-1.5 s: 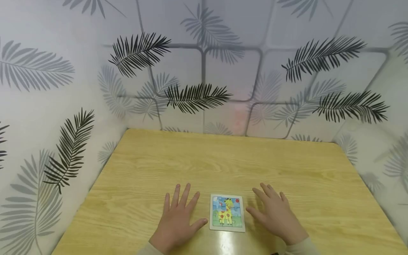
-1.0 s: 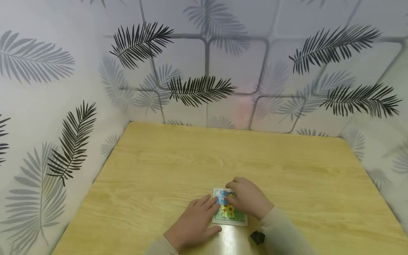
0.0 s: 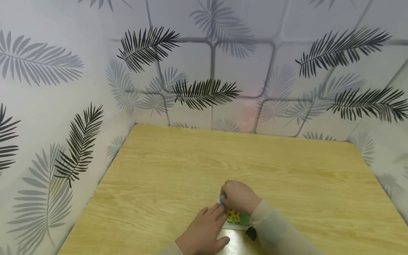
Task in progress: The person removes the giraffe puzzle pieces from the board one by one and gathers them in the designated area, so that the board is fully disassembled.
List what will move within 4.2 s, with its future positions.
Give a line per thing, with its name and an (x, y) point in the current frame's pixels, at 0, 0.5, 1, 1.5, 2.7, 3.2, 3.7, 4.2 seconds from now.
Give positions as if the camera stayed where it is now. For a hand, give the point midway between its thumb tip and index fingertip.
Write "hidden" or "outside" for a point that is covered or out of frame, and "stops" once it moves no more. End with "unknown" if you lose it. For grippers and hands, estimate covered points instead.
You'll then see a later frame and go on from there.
blue puzzle piece with white cloud: (222, 198) (222, 198) (222, 198) (221, 195) (240, 192) (267, 199) (267, 201) (268, 204)
right hand: (223, 193) (221, 191) (220, 190) (220, 185) (240, 182) (263, 189) (263, 192) (253, 188)

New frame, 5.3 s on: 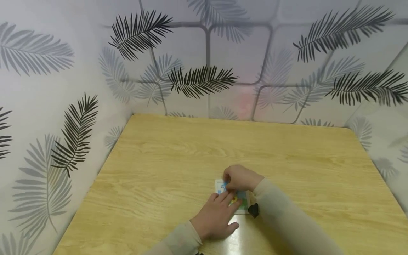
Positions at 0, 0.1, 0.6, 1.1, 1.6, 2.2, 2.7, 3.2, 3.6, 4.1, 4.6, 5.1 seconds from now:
puzzle piece with giraffe head: (226, 185) (226, 185) (225, 186) (236, 178) (259, 181) (282, 192) (280, 191) (283, 192) stops
right hand: (225, 181) (225, 181) (225, 180) (236, 170) (256, 172) (277, 184) (277, 184) (259, 174) (241, 180) (237, 182) stops

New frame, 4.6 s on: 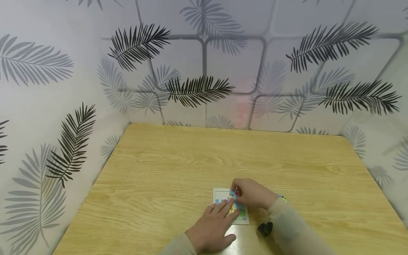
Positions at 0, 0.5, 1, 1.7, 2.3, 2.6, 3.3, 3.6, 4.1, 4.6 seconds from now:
blue puzzle piece with red sun: (236, 193) (236, 194) (239, 194) (263, 186) (287, 192) (302, 198) (306, 204) stops
right hand: (233, 190) (233, 188) (237, 188) (258, 179) (281, 183) (294, 188) (297, 193) (290, 187) (256, 184) (226, 191)

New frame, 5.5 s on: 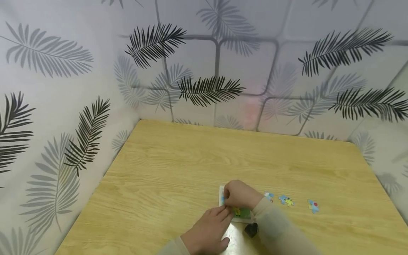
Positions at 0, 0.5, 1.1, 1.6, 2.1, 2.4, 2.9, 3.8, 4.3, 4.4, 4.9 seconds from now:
blue-green puzzle piece with yellow tab: (224, 200) (225, 200) (224, 200) (224, 200) (224, 201) (225, 201) (225, 202) (233, 200) (257, 208) (259, 210) (265, 213)
right hand: (225, 196) (224, 195) (224, 196) (224, 193) (224, 193) (223, 193) (223, 195) (232, 190) (253, 199) (255, 201) (262, 206)

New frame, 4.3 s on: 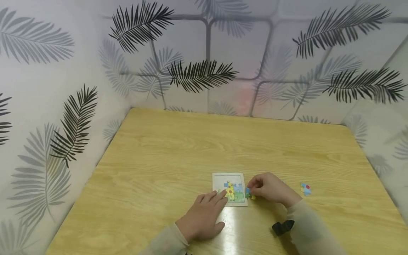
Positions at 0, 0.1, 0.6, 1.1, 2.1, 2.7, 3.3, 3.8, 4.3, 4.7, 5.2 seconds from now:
blue-green puzzle piece with yellow tab: (249, 193) (251, 196) (257, 198) (259, 201) stops
right hand: (246, 185) (248, 187) (254, 192) (247, 187) (226, 183) stops

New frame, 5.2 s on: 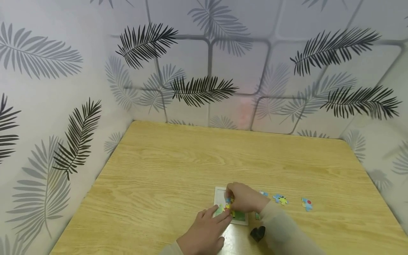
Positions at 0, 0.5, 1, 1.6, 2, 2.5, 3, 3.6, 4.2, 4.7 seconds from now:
puzzle piece with yellow giraffe body: (229, 203) (230, 204) (238, 196) (268, 201) (278, 212) (283, 218) (280, 219) hidden hidden hidden
left hand: (227, 221) (228, 220) (228, 219) (227, 220) (228, 219) (227, 219) (233, 219) (236, 224) stops
right hand: (228, 198) (229, 194) (237, 187) (263, 189) (272, 199) (277, 206) (266, 203) (240, 198) stops

